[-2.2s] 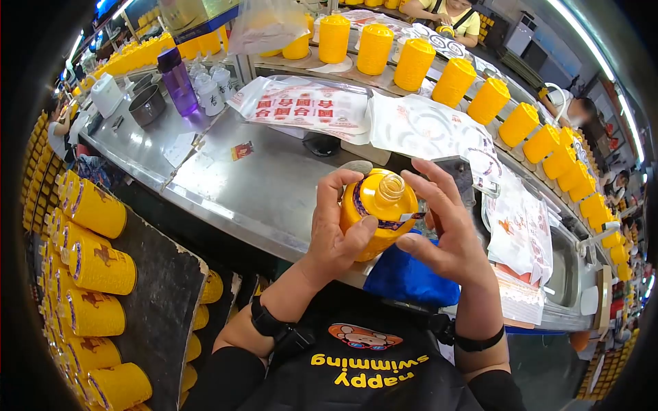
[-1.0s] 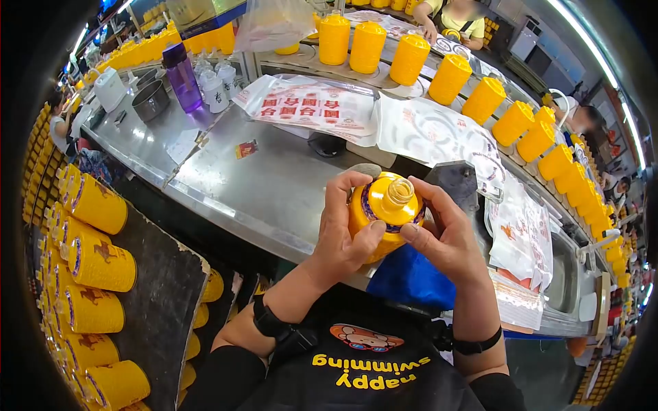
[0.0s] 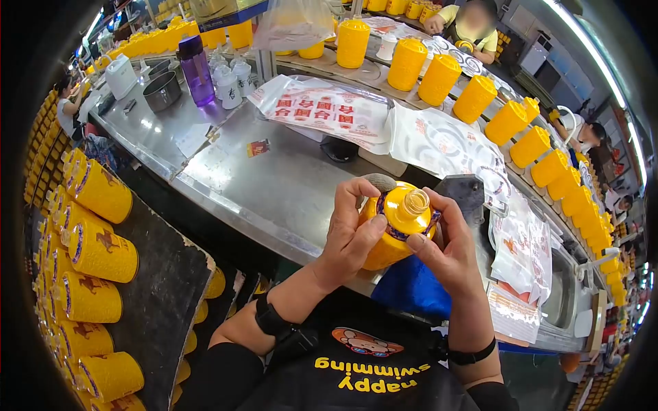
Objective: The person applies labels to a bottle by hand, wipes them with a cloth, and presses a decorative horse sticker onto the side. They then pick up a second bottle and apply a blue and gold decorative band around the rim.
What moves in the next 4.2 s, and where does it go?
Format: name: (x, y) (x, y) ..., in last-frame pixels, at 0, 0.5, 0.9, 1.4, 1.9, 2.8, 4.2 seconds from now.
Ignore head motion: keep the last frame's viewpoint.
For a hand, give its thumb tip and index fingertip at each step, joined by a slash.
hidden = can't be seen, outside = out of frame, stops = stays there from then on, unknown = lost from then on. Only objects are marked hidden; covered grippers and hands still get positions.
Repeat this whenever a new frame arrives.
blue and gold decorative band: (398, 234) (403, 229) (412, 233) (414, 234) (411, 233) (402, 233) (403, 228)
small gray wiping cloth: (379, 182) (395, 176) (389, 179) (394, 178) (397, 176) (381, 173) (381, 174)
left hand: (380, 220)/(377, 193) (387, 209)/(389, 183) (400, 232)/(387, 193) (402, 231)/(391, 191) (399, 228)/(394, 188) (394, 230)/(389, 184) (392, 228)/(391, 185)
right hand: (410, 236)/(421, 196) (411, 236)/(431, 202) (422, 234)/(435, 206) (433, 233)/(431, 194) (441, 219)/(433, 197) (420, 243)/(436, 223) (413, 235)/(434, 196)

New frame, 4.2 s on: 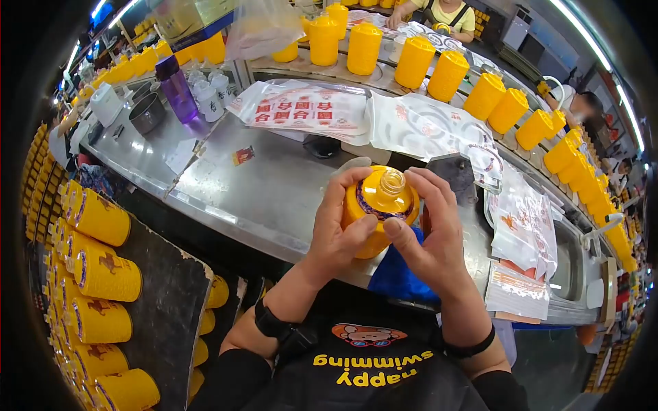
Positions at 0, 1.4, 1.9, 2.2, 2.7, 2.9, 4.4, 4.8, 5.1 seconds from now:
blue and gold decorative band: (383, 216) (394, 217) (397, 218) (399, 216) (388, 215) (384, 215) (388, 216) (386, 220) (388, 224)
small gray wiping cloth: (355, 164) (363, 161) (359, 163) (363, 164) (360, 171) (365, 163) (364, 233) (374, 160) (421, 171)
left hand: (372, 217)/(367, 174) (385, 217)/(376, 170) (390, 216)/(376, 167) (387, 215)/(379, 169) (350, 190)/(357, 161) (345, 171)/(361, 151) (379, 236)/(389, 213) (363, 155)/(368, 145) (423, 145)/(420, 166)
right hand: (393, 221)/(411, 179) (407, 215)/(413, 185) (408, 215)/(414, 186) (408, 216)/(414, 186) (403, 219)/(416, 183) (395, 217)/(411, 182) (386, 237)/(414, 173) (378, 240)/(422, 166) (379, 242)/(423, 168)

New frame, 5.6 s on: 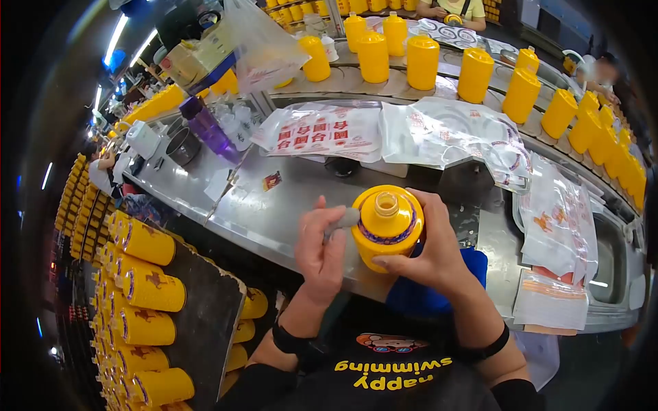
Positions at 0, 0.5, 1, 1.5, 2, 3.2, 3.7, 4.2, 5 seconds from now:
yellow embossed bottle: (387, 227) (412, 239) (385, 231) (384, 232) (385, 229) (405, 227) (464, 229) (469, 231) (476, 231)
blue and gold decorative band: (387, 240) (387, 239) (387, 239) (390, 237) (386, 240) (407, 204) hidden hidden (476, 179)
small gray wiping cloth: (344, 220) (410, 189) (344, 218) (343, 229) (391, 178) hidden hidden (428, 228) (390, 167)
left hand: (340, 230)/(340, 210) (441, 231)/(427, 200) (346, 230)/(349, 208) (343, 231)/(347, 211) (380, 157)/(396, 164) (393, 245)/(386, 184) (468, 193)/(458, 199) (447, 289)/(449, 223) (406, 194)/(405, 182)
right hand: (383, 256)/(407, 190) (384, 259)/(406, 197) (381, 260)/(405, 195) (380, 257)/(404, 196) (380, 259)/(404, 195) (401, 252)/(432, 190) (490, 217)/(480, 208) (492, 242)/(487, 221) (551, 241)/(547, 231)

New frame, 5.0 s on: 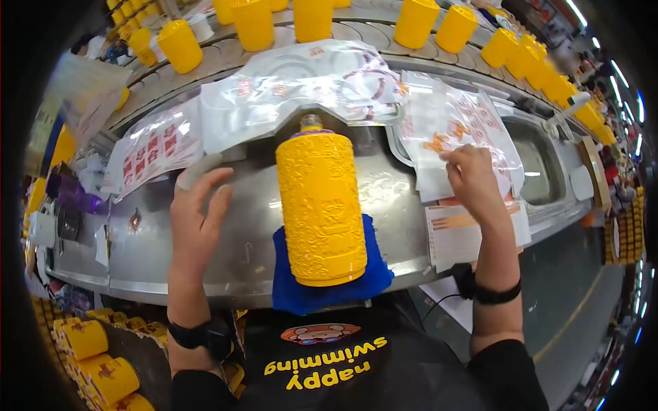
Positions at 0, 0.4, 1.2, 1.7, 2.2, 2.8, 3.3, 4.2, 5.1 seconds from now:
brown horse sticker: (436, 144) (434, 141) (416, 157) hidden hidden (335, 197) (331, 192) (420, 90) (329, 190)
small gray wiping cloth: (199, 170) (238, 197) (239, 219) (234, 230) (312, 170) (269, 161) (269, 148) hidden hidden
orange scraper card: hidden hidden hidden hidden (416, 237) hidden hidden hidden (375, 233)
left hand: (228, 191)/(226, 175) (266, 219)/(263, 202) (266, 236)/(264, 220) (260, 245)/(260, 230) (364, 236)/(361, 191) (309, 209)/(303, 197) (311, 181)/(282, 155) (291, 182)/(281, 147) (304, 180)/(286, 145)
right hand: (452, 166)/(444, 157) (436, 152)/(427, 148) (415, 173)/(421, 161) (414, 163)/(412, 157) (421, 180)/(387, 179) (359, 212)/(370, 204) (349, 192)/(358, 197) (422, 90)/(426, 93) (350, 186)/(358, 182)

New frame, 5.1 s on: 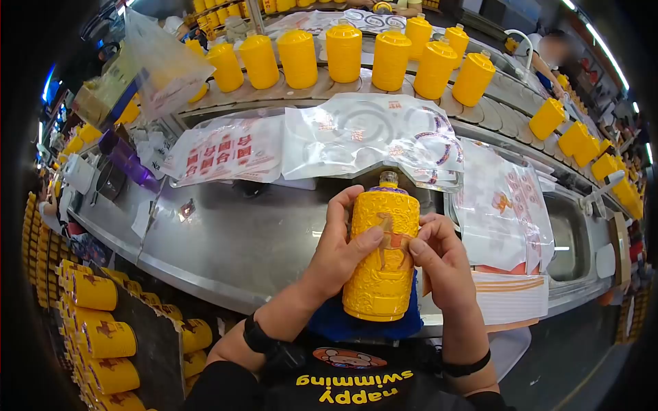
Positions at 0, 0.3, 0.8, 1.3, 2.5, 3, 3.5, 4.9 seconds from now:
right hand: (413, 242)/(419, 240) (421, 236)/(422, 230) (411, 244)/(419, 230) (407, 250)/(420, 233) (408, 247)/(421, 234) (421, 236)/(417, 229) (416, 238)/(413, 229) (410, 280)/(411, 242)

